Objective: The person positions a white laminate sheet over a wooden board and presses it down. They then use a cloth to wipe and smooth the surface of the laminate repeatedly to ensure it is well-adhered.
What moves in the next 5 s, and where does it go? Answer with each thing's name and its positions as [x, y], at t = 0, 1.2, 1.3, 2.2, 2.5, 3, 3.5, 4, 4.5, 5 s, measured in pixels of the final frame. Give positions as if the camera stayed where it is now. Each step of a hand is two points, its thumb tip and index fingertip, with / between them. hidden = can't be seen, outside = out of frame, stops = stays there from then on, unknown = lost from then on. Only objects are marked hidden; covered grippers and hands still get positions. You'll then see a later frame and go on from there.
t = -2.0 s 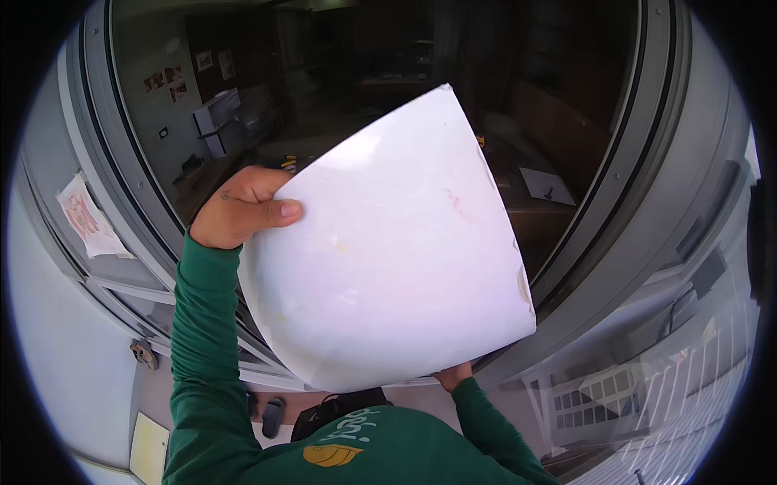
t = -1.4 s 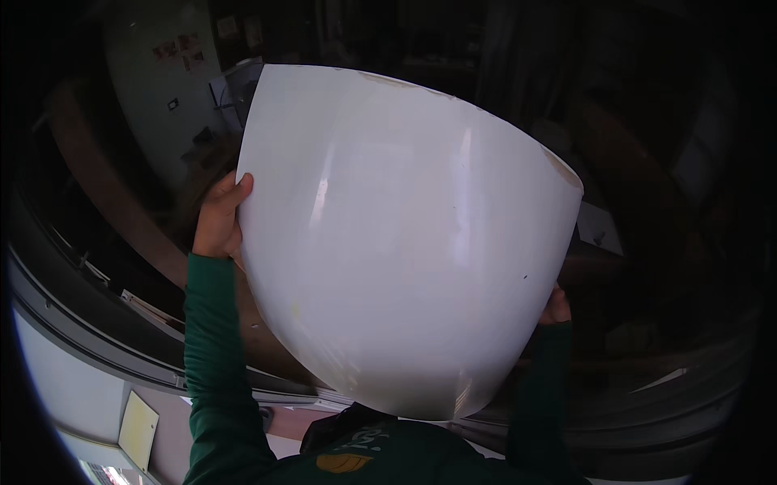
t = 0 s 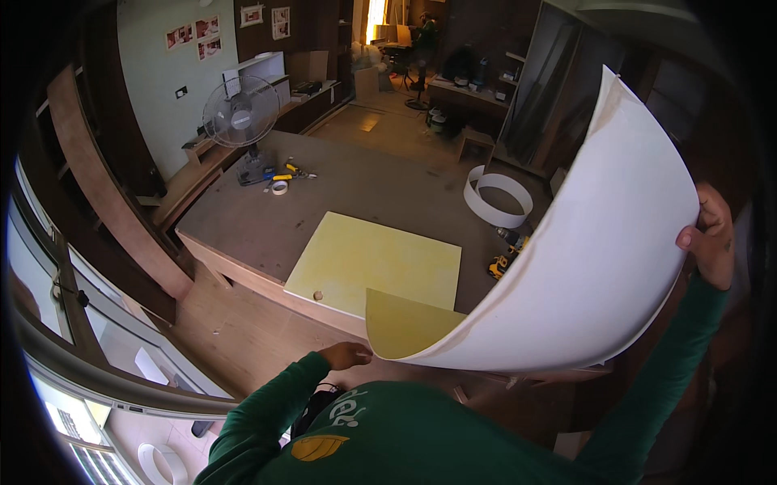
white laminate sheet with yellow back: [583, 261] [579, 355] [575, 350] [527, 304] [499, 279] [510, 209] [489, 194] [512, 196] [457, 165] [400, 206]
left hand: [361, 358]/[363, 353] [473, 337]/[509, 323] [462, 326]/[501, 318] [420, 311]/[464, 291] [408, 308]/[442, 292] [400, 309]/[425, 260] [488, 186]/[466, 106] [571, 81]/[546, 59] outside [252, 170]/[258, 171]
right hand: [674, 228]/[671, 198] [675, 400]/[687, 397] [664, 404]/[675, 401] [669, 363]/[672, 347] [660, 332]/[668, 312] [626, 167]/[632, 150] [580, 152]/[587, 127] [620, 179]/[643, 155] [586, 274]/[564, 255] [529, 177]/[529, 179]

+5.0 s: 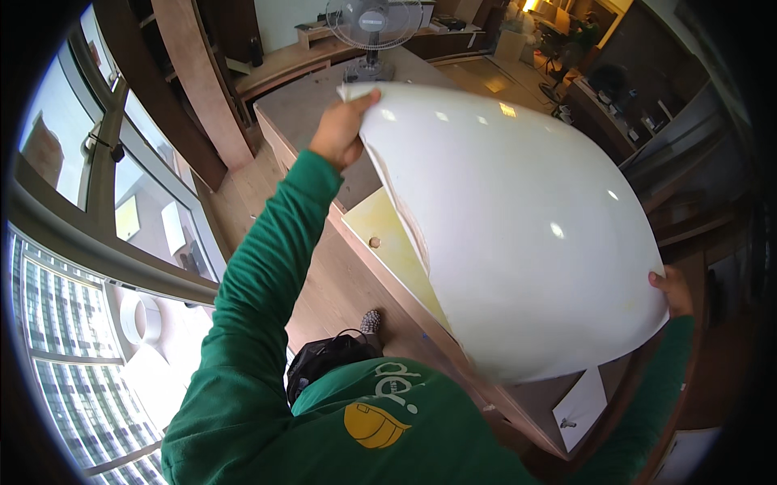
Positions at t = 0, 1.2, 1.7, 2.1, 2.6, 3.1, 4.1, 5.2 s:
white laminate sheet with yellow back: [528, 230] [522, 223] [495, 237] [473, 236] [462, 217] [459, 225] [446, 225] [444, 227]
left hand: [376, 90]/[382, 94] [403, 231]/[390, 230] [395, 238]/[378, 230] [362, 226]/[364, 223] [356, 209]/[357, 204] [366, 233]/[359, 232] [361, 228]/[351, 223] [361, 227]/[351, 222]
right hand: [648, 276]/[644, 272] [635, 211]/[644, 207] [610, 227]/[619, 223] [587, 222]/[595, 215] [591, 208]/[599, 204] [581, 212]/[590, 208] [562, 210]/[573, 208] [563, 211]/[578, 211]

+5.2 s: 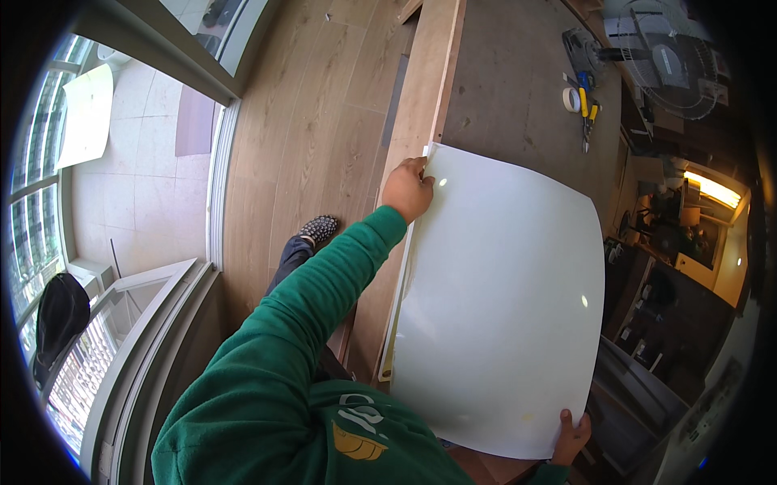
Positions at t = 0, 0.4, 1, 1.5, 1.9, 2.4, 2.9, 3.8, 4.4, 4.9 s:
white laminate sheet with yellow back: [500, 303] [502, 302] [506, 304] [506, 304] [501, 302] [495, 314] [502, 314] [515, 309] [511, 315] [507, 293]
left hand: [428, 179]/[424, 160] [429, 179]/[423, 160] [430, 174]/[422, 161] [431, 174]/[423, 161] [431, 174]/[422, 160] [426, 227]/[417, 225] [432, 326]/[421, 312] [433, 331]/[418, 321] [427, 329]/[417, 322] [424, 327]/[413, 315]
right hand: [567, 409]/[570, 414] [570, 408]/[572, 413] [575, 408]/[577, 410] [575, 408]/[577, 411] [571, 406]/[573, 409] [566, 406]/[570, 409] [570, 398]/[580, 390] [632, 369]/[611, 356] [651, 314]/[621, 301] [611, 300]/[613, 283]

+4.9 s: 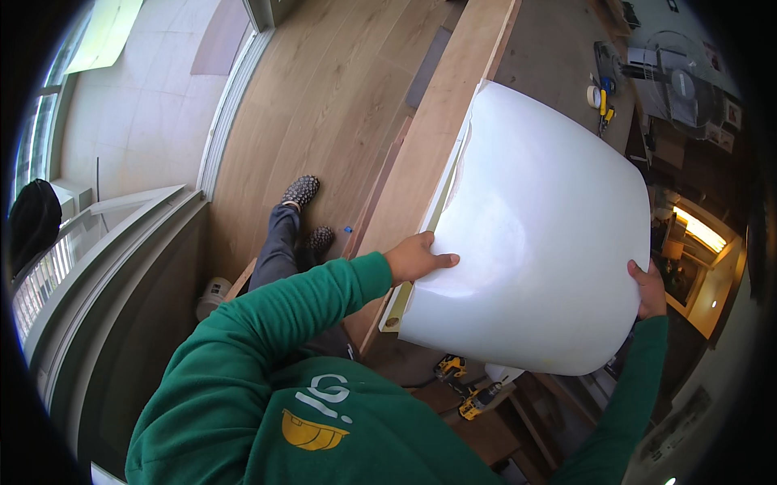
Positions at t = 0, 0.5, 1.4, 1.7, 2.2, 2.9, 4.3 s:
white laminate sheet with yellow back: [540, 236] [541, 225] [518, 257] [514, 265] [515, 255] stops
left hand: [458, 258]/[438, 251] [450, 280]/[438, 283] [407, 314]/[395, 310] [412, 310]/[393, 305] [414, 307]/[401, 300] [409, 300]/[398, 296] [403, 298]/[393, 294]
right hand: [630, 261]/[629, 250] [623, 259]/[624, 251] [614, 255]/[617, 248] [617, 251]/[625, 243] [620, 252]/[626, 244] [617, 255]/[626, 246] [607, 269]/[613, 261]

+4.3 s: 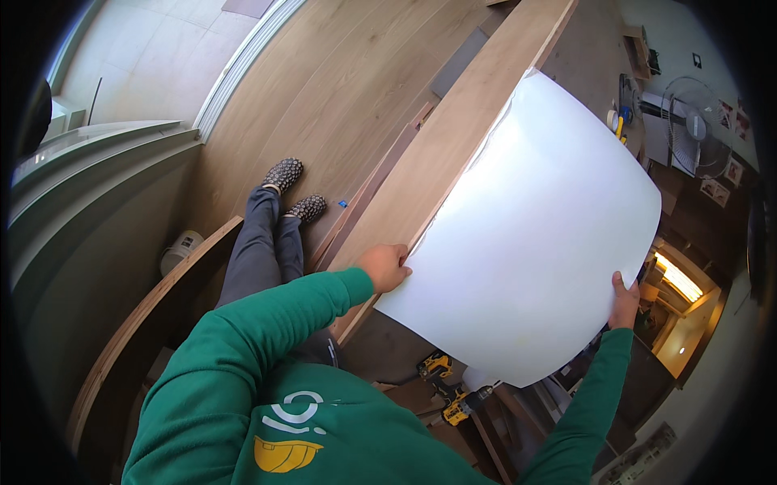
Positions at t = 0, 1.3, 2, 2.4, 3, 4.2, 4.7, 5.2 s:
white laminate sheet with yellow back: [534, 236] [531, 244] [530, 238] [528, 238] [528, 233] [529, 229] [530, 224] [544, 205]
left hand: [409, 272]/[397, 266] [415, 284]/[404, 277] [416, 277]/[403, 271] [414, 275]/[401, 271] [413, 273]/[401, 269] [412, 274]/[398, 270] [413, 251]/[402, 243] [504, 103]/[494, 102]
right hand: [616, 272]/[619, 267] [623, 266]/[628, 262] [622, 267]/[629, 262] [622, 268]/[628, 263] [622, 268]/[628, 263] [616, 267]/[618, 264] [605, 264]/[608, 259] [599, 275]/[601, 275]

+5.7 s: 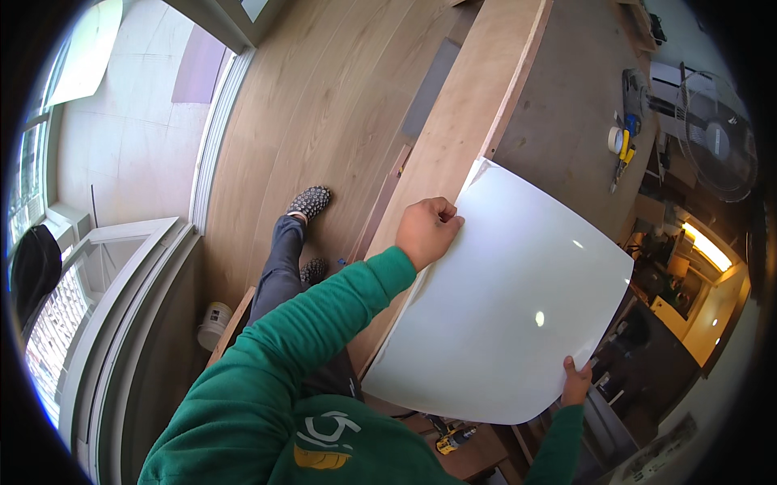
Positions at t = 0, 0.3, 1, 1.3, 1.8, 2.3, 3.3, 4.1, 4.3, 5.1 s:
white laminate sheet with yellow back: [504, 297] [505, 296] [509, 296] [506, 297] [509, 294] [506, 295] [504, 291] [499, 297] [497, 319] [481, 345]
left hand: [461, 219]/[451, 216] [464, 220]/[461, 210] [482, 185]/[485, 167] [489, 183]/[489, 168] [488, 170]/[490, 163] [485, 169]/[491, 162] [484, 169]/[484, 164] [425, 283]/[417, 277] [406, 321]/[398, 307] [368, 378]/[360, 372]
right hand: [568, 357]/[575, 349] [569, 357]/[577, 349] [570, 361]/[582, 352] [572, 361]/[583, 351] [572, 363]/[584, 354] [572, 362]/[583, 353] [569, 358]/[581, 348] [570, 354]/[578, 346] [576, 345]/[583, 339] [584, 332]/[593, 322]

